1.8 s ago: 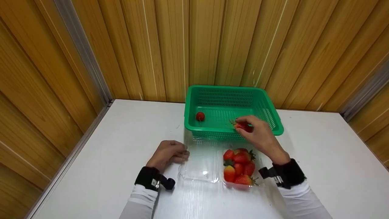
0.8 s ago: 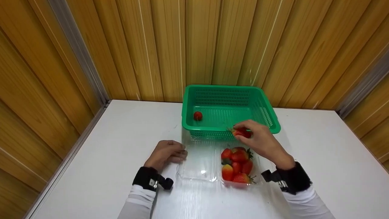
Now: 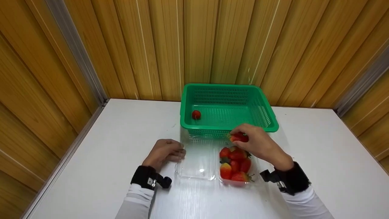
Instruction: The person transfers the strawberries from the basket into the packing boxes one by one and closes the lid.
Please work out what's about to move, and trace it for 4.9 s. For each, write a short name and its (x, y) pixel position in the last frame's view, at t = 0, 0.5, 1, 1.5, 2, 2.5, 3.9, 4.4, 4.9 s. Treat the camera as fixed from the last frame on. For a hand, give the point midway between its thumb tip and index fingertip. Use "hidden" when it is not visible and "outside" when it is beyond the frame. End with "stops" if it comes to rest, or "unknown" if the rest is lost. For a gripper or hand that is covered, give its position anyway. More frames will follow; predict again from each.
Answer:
red strawberry with green leaves: (238, 138) (237, 141) (235, 143) (235, 146) (234, 146) (234, 145) (229, 144) stops
right hand: (236, 142) (235, 145) (233, 147) (233, 149) (232, 150) (233, 149) (232, 149) (233, 147) (229, 135)

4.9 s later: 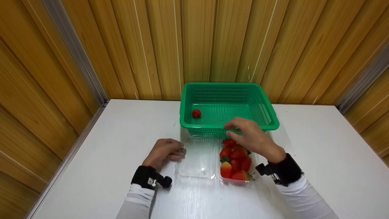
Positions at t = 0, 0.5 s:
right hand: (229, 134) (216, 123)

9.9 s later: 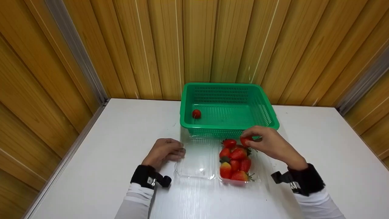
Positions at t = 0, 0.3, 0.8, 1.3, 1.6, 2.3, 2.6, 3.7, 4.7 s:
right hand: (246, 143) (245, 145) (243, 148) (242, 148) (241, 148) (241, 149) (240, 149) (234, 140) (212, 120)

